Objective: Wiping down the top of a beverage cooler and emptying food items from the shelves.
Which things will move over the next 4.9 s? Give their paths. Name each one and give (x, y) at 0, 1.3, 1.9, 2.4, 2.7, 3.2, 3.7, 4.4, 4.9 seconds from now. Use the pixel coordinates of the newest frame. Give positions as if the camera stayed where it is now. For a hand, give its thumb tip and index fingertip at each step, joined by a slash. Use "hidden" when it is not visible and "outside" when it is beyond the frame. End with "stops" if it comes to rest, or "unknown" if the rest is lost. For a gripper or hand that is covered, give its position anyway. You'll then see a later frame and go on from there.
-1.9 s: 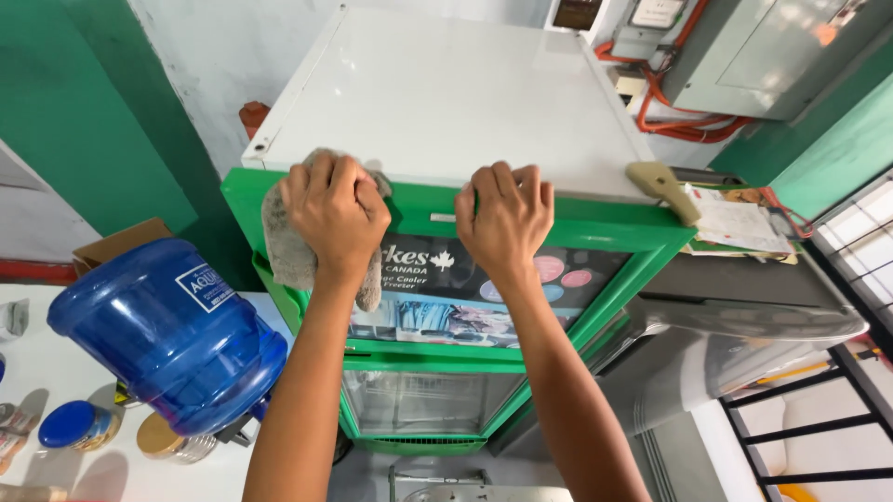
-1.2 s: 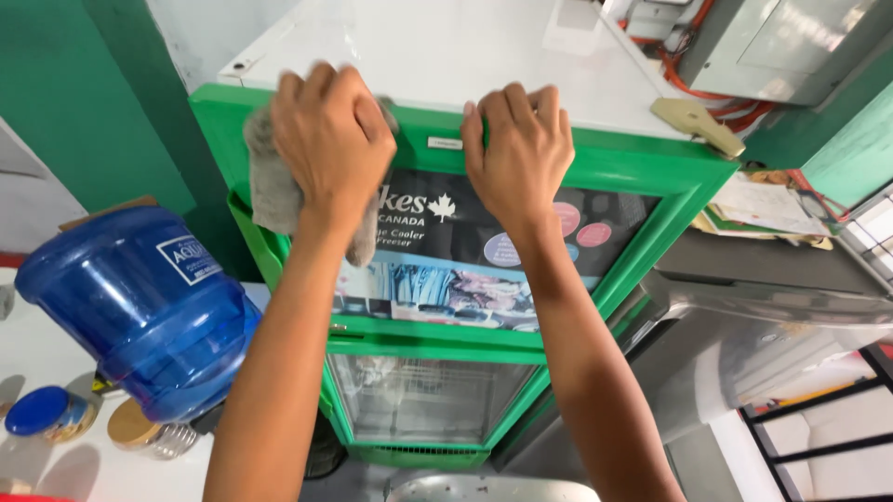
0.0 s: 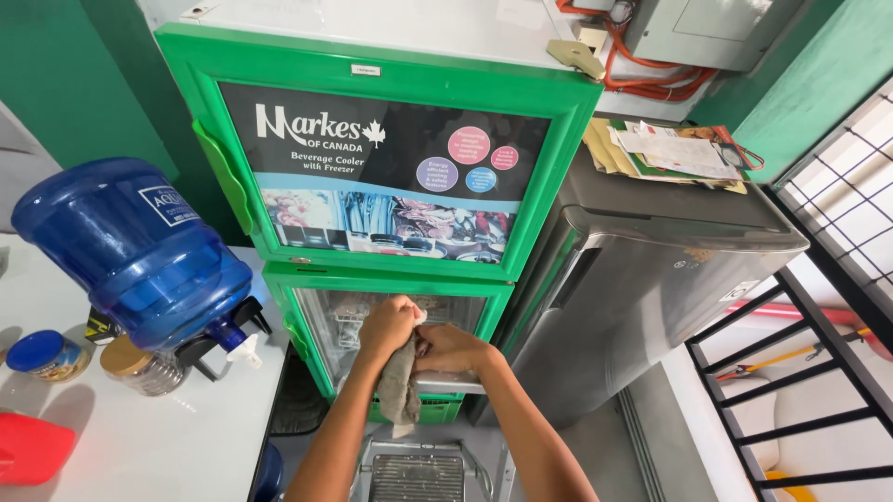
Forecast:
gray cleaning cloth: (399, 379) (412, 357) (421, 391) (367, 341) (353, 369) outside outside outside (453, 498)
aluminum step ladder: (417, 474) (425, 498) outside outside outside outside outside outside outside
left hand: (418, 311)/(418, 314) (429, 288)/(436, 300) (416, 319)/(416, 322) (436, 336)/(429, 338) (417, 366)/(413, 363) (364, 460)/(348, 462) (354, 463)/(314, 451) (370, 465)/(357, 443) (478, 456)/(467, 432)
right hand: (412, 372)/(416, 350) (423, 353)/(436, 345) (448, 346)/(460, 364) (447, 343)/(453, 344) (435, 375)/(434, 358) (437, 428)/(428, 414) (468, 454)/(458, 444) (507, 449)/(507, 469) (620, 490)/outside

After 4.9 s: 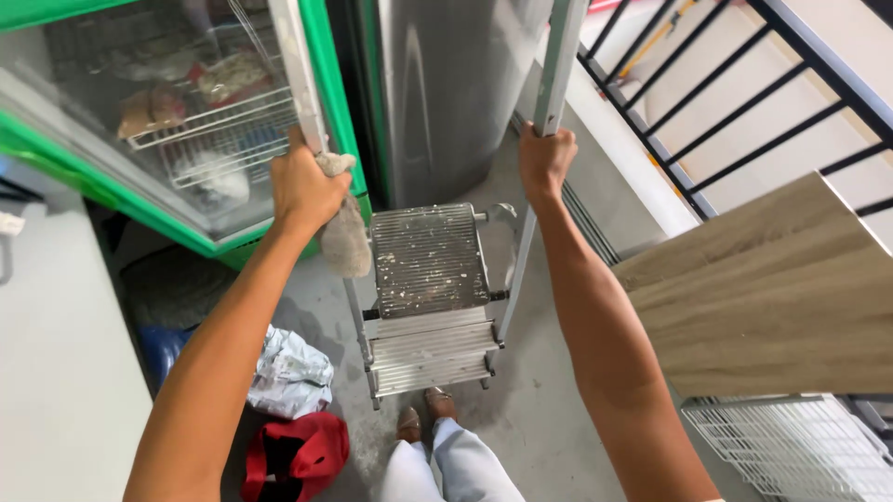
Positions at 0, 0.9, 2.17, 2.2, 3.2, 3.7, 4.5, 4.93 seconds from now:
gray cleaning cloth: (343, 230) (545, 136) (560, 90) (561, 90) (602, 122) (611, 127) stops
aluminum step ladder: (428, 262) (585, 206) (589, 171) (591, 171) (623, 173) (620, 171) (618, 169) (612, 170)
left hand: (347, 166)/(315, 141) (575, 79)/(564, 53) (591, 34)/(579, 14) (589, 36)/(578, 15) (609, 64)/(591, 56) (611, 73)/(593, 63) (613, 79)/(594, 70) (614, 79)/(590, 70)
right hand: (528, 130)/(531, 152) (743, 122)/(731, 141) (748, 74)/(742, 92) (748, 72)/(741, 90) (730, 42)/(728, 56) (718, 41)/(712, 55) (709, 33)/(708, 45) (697, 31)/(700, 43)

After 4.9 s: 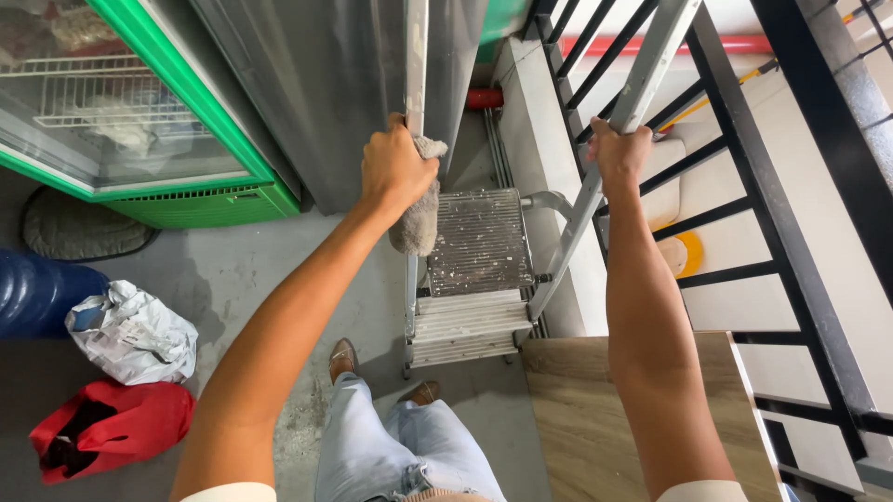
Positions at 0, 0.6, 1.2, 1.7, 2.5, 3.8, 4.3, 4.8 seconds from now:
gray cleaning cloth: (419, 216) (414, 207) (307, 324) outside outside outside outside outside
aluminum step ladder: (477, 248) (466, 243) (449, 257) stops
left hand: (432, 155)/(406, 134) (418, 152)/(385, 119) (286, 285)/(277, 284) outside outside outside outside outside
right hand: (595, 121)/(595, 138) (570, 129)/(615, 129) (307, 280)/(318, 278) outside/(61, 501) outside outside outside outside

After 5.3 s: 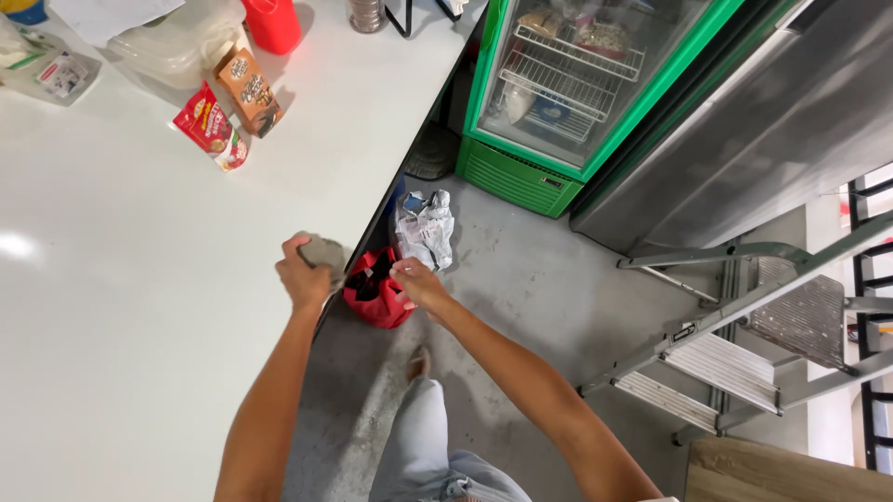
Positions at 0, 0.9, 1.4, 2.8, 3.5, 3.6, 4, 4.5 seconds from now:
gray cleaning cloth: (322, 255) (319, 224) stops
green-framed glass cooler door: (579, 77) (579, 77) (579, 77) (607, 53) (658, 82) (649, 96) (646, 165) (690, 184)
left hand: (321, 271)/(304, 241) (438, 146)/(434, 149) (506, 58)/(504, 67) outside (639, 31)/(616, 27) (648, 50)/(625, 46) (641, 103)/(676, 88) (593, 68)/(610, 56)
right hand: (392, 273)/(395, 269) (477, 142)/(481, 149) (534, 88)/(535, 95) outside (619, 20)/(627, 34) (633, 19)/(643, 30) (687, 20)/outside (751, 53)/(763, 37)

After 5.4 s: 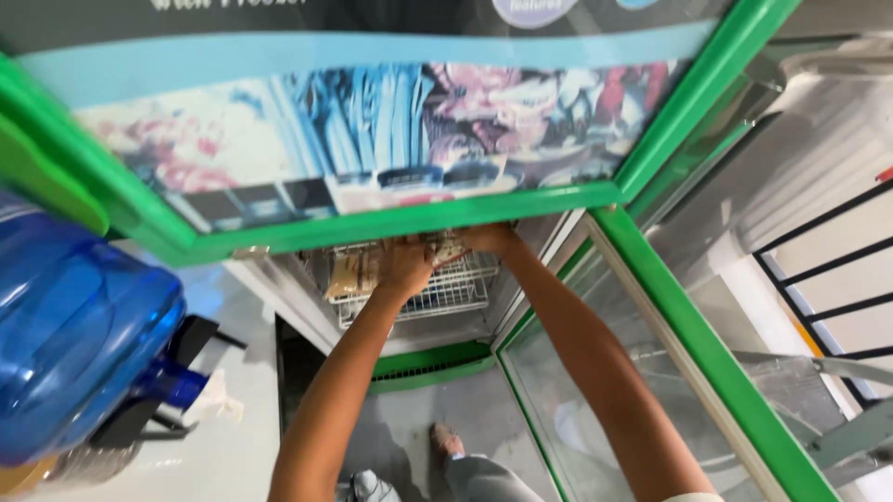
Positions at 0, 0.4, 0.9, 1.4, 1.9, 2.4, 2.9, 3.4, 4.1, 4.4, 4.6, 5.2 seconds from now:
bunch of blue and yellow snack packets: hidden hidden hidden hidden (284, 387) outside outside outside stops
left hand: (431, 245)/(423, 226) (447, 203)/(452, 201) (445, 198)/(445, 195) (397, 218)/(391, 217) (285, 387)/(281, 383) outside outside outside (380, 260)/(372, 252) (423, 221)/(415, 215) (431, 211)/(424, 205) (433, 210)/(426, 204)
right hand: (454, 233)/(458, 203) (463, 202)/(470, 177) (474, 192)/(485, 176) (425, 206)/(435, 200) (301, 318)/(312, 320) outside outside outside (449, 171)/(416, 178) (467, 138)/(427, 153) (481, 126)/(438, 146) (555, 223)/(513, 242)

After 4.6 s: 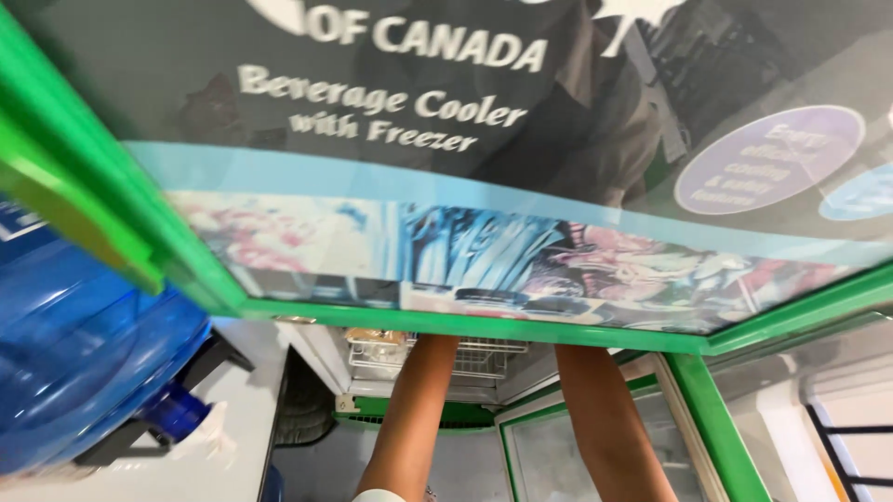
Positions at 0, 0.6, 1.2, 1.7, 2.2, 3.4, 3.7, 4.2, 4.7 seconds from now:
green bag of nuts: hidden hidden (473, 328) (450, 347) (294, 460) outside outside outside outside
left hand: (481, 268)/(475, 260) (483, 268)/(476, 259) (466, 291)/(460, 281) (443, 378)/(439, 356) outside/(291, 446) outside outside outside outside
right hand: (554, 206)/(508, 213) (606, 323)/(556, 326) (502, 263)/(488, 267) (470, 348)/(485, 318) (354, 472)/(345, 374) outside outside (218, 415)/(204, 419) (393, 266)/(385, 272)

